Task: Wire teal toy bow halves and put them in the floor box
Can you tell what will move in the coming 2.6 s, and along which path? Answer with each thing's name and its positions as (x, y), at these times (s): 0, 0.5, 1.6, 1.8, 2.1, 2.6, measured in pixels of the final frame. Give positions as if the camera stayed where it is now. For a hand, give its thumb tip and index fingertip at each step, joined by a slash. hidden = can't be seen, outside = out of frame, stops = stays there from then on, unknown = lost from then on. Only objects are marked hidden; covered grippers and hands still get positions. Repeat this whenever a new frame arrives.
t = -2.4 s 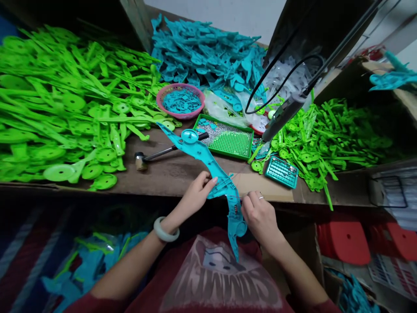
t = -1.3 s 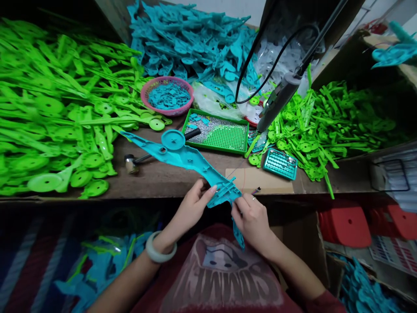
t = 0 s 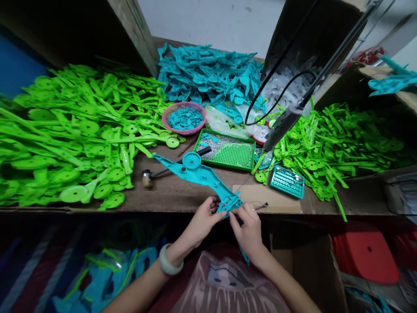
teal toy bow half: (223, 195) (222, 191) (223, 191) (226, 191) (231, 194) (259, 207)
left hand: (229, 212)/(225, 202) (226, 213)/(226, 204) (226, 206)/(229, 194) (228, 207)/(232, 195) (229, 207)/(234, 200) (256, 224)/(256, 222)
right hand: (233, 212)/(230, 216) (225, 206)/(224, 203) (230, 187)/(230, 188) (230, 186)/(229, 187) (289, 169)/(292, 172) (352, 252)/(356, 235)

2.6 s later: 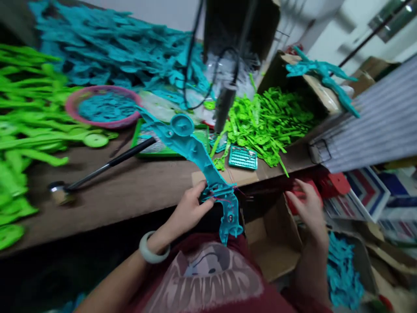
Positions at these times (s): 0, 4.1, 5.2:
teal toy bow half: hidden (341, 230) (226, 177)
left hand: (214, 197)/(215, 196) (317, 249)/(311, 231) unknown
right hand: (286, 192)/(289, 181) (329, 249)/(331, 245) (256, 157)/(255, 158)

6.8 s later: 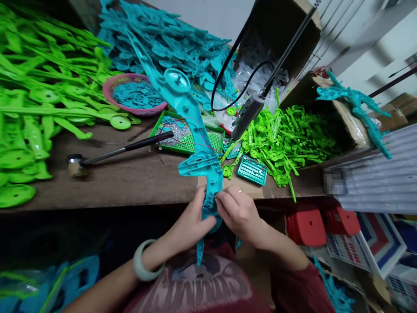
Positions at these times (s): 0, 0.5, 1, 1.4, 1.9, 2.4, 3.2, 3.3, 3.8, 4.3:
teal toy bow half: (205, 157) (204, 156) (199, 155) (194, 161) (197, 162) (197, 166) (180, 162) (178, 162) (169, 169) (185, 170)
thin wire with LED lights: (163, 156) (160, 154) (169, 152) (160, 158) (154, 156) (149, 163) (154, 155) (153, 154) (201, 180) (217, 187)
left hand: (212, 216)/(218, 190) (214, 215)/(220, 189) (216, 192)/(212, 193) (213, 197)/(209, 194) (209, 210)/(211, 185) (211, 218)/(215, 202) (193, 197)/(197, 202) (187, 196)/(194, 204) (187, 200)/(187, 206) (199, 198)/(200, 205)
right hand: (219, 202)/(213, 207) (222, 199)/(215, 197) (259, 160)/(256, 159) (253, 159)/(251, 162) (212, 200)/(207, 197) (216, 210)/(206, 203) (232, 183)/(233, 183) (224, 185)/(222, 179) (215, 188)/(214, 179) (229, 182)/(233, 184)

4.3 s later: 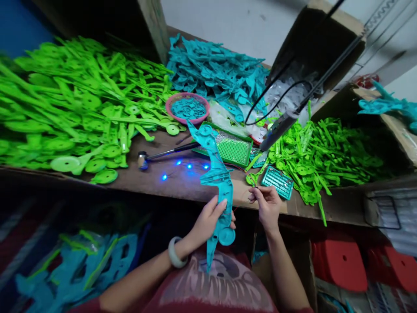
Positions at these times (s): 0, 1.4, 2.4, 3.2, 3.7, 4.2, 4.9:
teal toy bow half: (218, 173) (219, 175) (228, 182) stops
thin wire with LED lights: (244, 193) (247, 189) (233, 179) (241, 157) (240, 209) (244, 232) (238, 236)
left hand: (228, 201)/(228, 207) (227, 197)/(226, 204) (220, 199)/(218, 203) (217, 142)/(221, 143) (208, 203)/(212, 201) (180, 238)/(175, 236) (229, 234)/(241, 236)
right hand: (256, 190)/(259, 193) (257, 191)/(254, 190) (226, 156)/(227, 162) (241, 153)/(238, 155) (253, 206)/(247, 208) (311, 197)/(313, 194) (238, 236)/(230, 238)

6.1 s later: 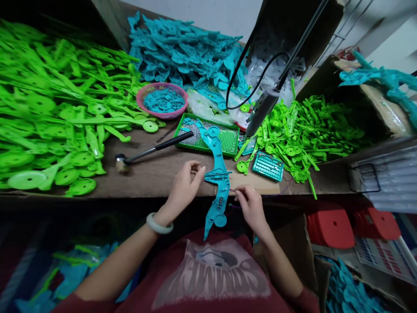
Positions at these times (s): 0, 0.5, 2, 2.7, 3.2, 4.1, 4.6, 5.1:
teal toy bow half: (220, 173) (225, 174) (222, 188) (222, 188) (221, 187) (225, 185) (233, 189) (239, 182)
thin wire with LED lights: (233, 191) (236, 186) (264, 203) (270, 202) (270, 203) (266, 209) (264, 211) hidden
left hand: (206, 171)/(203, 168) (225, 174)/(222, 177) (229, 201)/(229, 196) (228, 198)/(226, 193) stops
right hand: (236, 193)/(231, 195) (237, 186)/(236, 190) (232, 205)/(230, 207) (237, 203)/(235, 201) (237, 204)/(233, 204) (233, 202)/(232, 203) (235, 201)/(239, 199) (247, 194)/(245, 197)

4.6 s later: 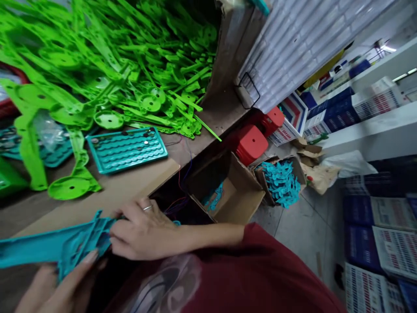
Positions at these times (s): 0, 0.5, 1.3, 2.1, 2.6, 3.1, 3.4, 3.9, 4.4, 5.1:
teal toy bow half: (75, 243) (68, 231) outside outside outside outside outside outside outside outside
thin wire with LED lights: (176, 204) hidden hidden hidden hidden hidden hidden outside outside outside
right hand: (108, 246)/(117, 233) (107, 231)/(111, 233) outside unknown

